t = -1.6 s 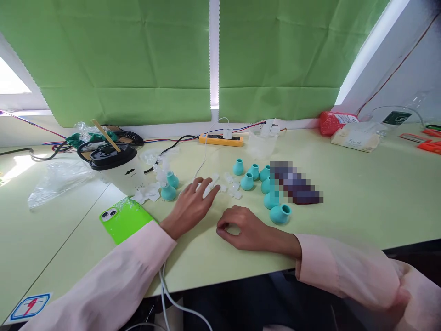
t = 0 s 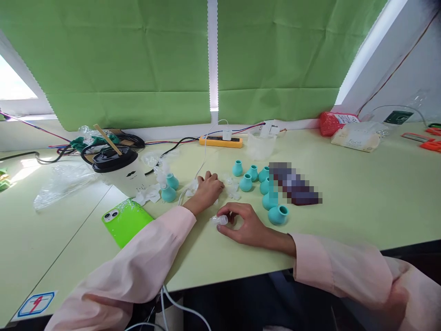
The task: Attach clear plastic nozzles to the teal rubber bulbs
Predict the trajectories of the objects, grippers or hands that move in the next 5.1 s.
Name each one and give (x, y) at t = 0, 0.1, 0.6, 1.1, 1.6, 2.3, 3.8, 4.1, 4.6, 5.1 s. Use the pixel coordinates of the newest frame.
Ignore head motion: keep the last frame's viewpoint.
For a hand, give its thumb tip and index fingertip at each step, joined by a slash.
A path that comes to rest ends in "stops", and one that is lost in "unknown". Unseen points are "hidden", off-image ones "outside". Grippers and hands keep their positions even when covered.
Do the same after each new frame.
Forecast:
clear plastic nozzle base: (220, 220) (221, 221) (223, 208) stops
left hand: (221, 188)/(224, 190) (220, 189)/(223, 192) (217, 205)/(220, 203) (218, 206)/(220, 204) (219, 208)/(223, 208) (218, 204)/(221, 204) (221, 213)/(225, 202) stops
right hand: (221, 227)/(218, 221) (221, 226)/(219, 220) (223, 215)/(220, 205) (222, 211)/(221, 203) (223, 209)/(220, 199) (223, 210)/(222, 198) (223, 212)/(222, 202) stops

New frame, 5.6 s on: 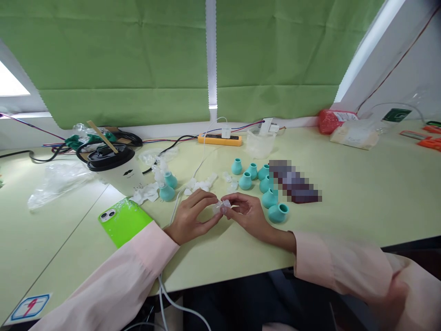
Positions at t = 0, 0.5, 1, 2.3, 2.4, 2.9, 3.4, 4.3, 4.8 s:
teal rubber bulb: (245, 181) (245, 181) (245, 181) (245, 181) (245, 181) (245, 181) (245, 181) (195, 221) (197, 228)
clear plastic nozzle base: (223, 206) (225, 205) (227, 200) (223, 203) (221, 205) (222, 209) (226, 214) (219, 217) (217, 225)
left hand: (220, 214)/(223, 203) (221, 213)/(223, 201) (214, 212)/(217, 192) (207, 199)/(213, 188) (212, 205)/(222, 193) (221, 203)/(225, 193) (251, 185)/(250, 175) (204, 216)/(208, 222) (204, 218)/(204, 227)
right hand: (222, 209)/(221, 201) (223, 210)/(221, 200) (226, 205)/(227, 194) (221, 208)/(220, 198) (220, 211)/(221, 201) (222, 214)/(220, 207) (226, 220)/(222, 209) (220, 221)/(215, 214) (219, 232)/(210, 223)

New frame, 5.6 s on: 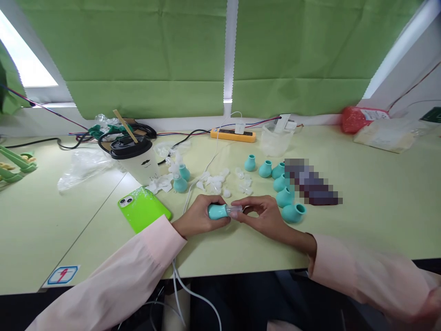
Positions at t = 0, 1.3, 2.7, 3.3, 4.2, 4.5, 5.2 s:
teal rubber bulb: (218, 211) (219, 216) (221, 216) (222, 216) (253, 207) (249, 210) (249, 209)
clear plastic nozzle base: (234, 211) (235, 215) (239, 213) (238, 208) (245, 188) (240, 198) (233, 201)
left hand: (231, 220)/(229, 215) (231, 223)/(233, 220) (232, 222)/(230, 222) (231, 220)/(232, 214) (217, 202)/(221, 194) (210, 199)/(213, 199) (223, 195)/(222, 187)
right hand: (232, 215)/(230, 206) (232, 215)/(247, 223) (234, 212)/(246, 221) (230, 212)/(240, 215) (247, 193)/(251, 192) (239, 201)/(241, 199) (235, 209)/(233, 201)

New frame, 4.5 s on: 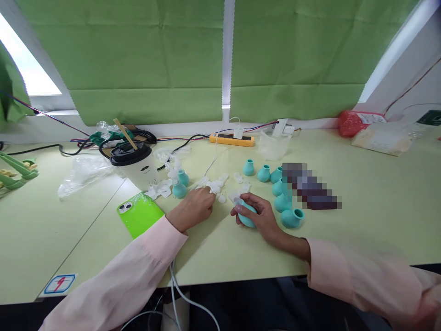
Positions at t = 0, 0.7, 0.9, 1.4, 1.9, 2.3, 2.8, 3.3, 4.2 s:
teal rubber bulb: (247, 215) (247, 214) (247, 214) (246, 219) (246, 218) (245, 221) (233, 206) (195, 165) (193, 168)
clear plastic nozzle base: (238, 203) (231, 206) (231, 206) (229, 212) (230, 214) (228, 216) (220, 193) (191, 155) (191, 159)
translucent nozzle tip: hidden (222, 198) (223, 200) (219, 209) (219, 211) (219, 212) (210, 185) (188, 148) (189, 152)
left hand: (209, 204)/(212, 204) (221, 200)/(221, 192) (221, 203)/(220, 196) (218, 214)/(223, 206) (218, 216)/(222, 209) (218, 219)/(221, 214) (216, 195)/(218, 184) (196, 153)/(189, 150) (214, 192)/(221, 187)
right hand: (237, 206)/(240, 204) (233, 214)/(231, 206) (233, 216)/(231, 207) (232, 224)/(228, 210) (230, 223)/(227, 214) (229, 226)/(225, 218) (233, 218)/(232, 196) (232, 215)/(231, 205) (229, 224)/(228, 220)

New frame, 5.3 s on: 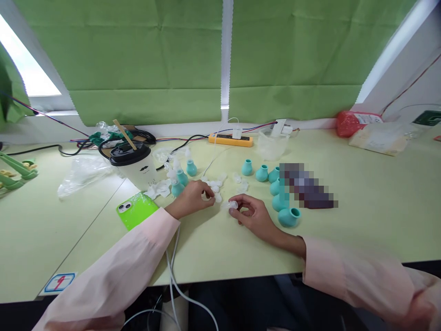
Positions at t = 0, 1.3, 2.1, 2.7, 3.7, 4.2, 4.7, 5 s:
teal rubber bulb: (289, 217) (289, 217) (289, 217) (289, 217) (271, 201) (259, 190) (204, 209) (212, 214)
left hand: (215, 198)/(215, 199) (225, 211)/(230, 209) (226, 215)/(228, 205) (223, 205)/(224, 204) unknown

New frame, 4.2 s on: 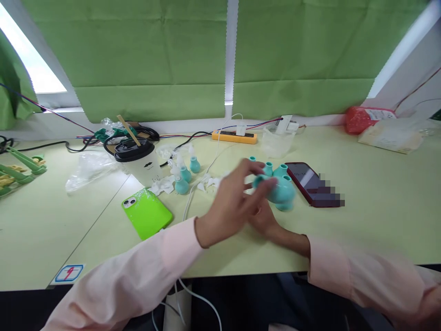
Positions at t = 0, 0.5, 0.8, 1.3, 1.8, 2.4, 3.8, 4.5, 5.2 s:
teal rubber bulb: (265, 187) (207, 205) (216, 211) (214, 205) (213, 205) (215, 208) (203, 198) (203, 200) (207, 213)
clear plastic nozzle base: hidden (240, 203) (237, 200) (234, 207) (234, 208) (236, 211) (224, 194) (212, 187) (225, 206)
left hand: (275, 178)/(267, 177) (211, 186)/(214, 205) (218, 204)/(222, 203) (214, 189)/(218, 201) (228, 212)/(225, 207) (229, 218)/(227, 204) (219, 199)/(213, 191) (207, 186)/(211, 184) (222, 204)/(224, 210)
right hand: (231, 205)/(228, 204) (232, 208)/(232, 201) (238, 203)/(230, 195) (236, 214)/(235, 205) (239, 214)/(239, 212) (236, 221)/(241, 211) (239, 191)/(236, 193) (225, 200)/(225, 203) (239, 206)/(238, 200)

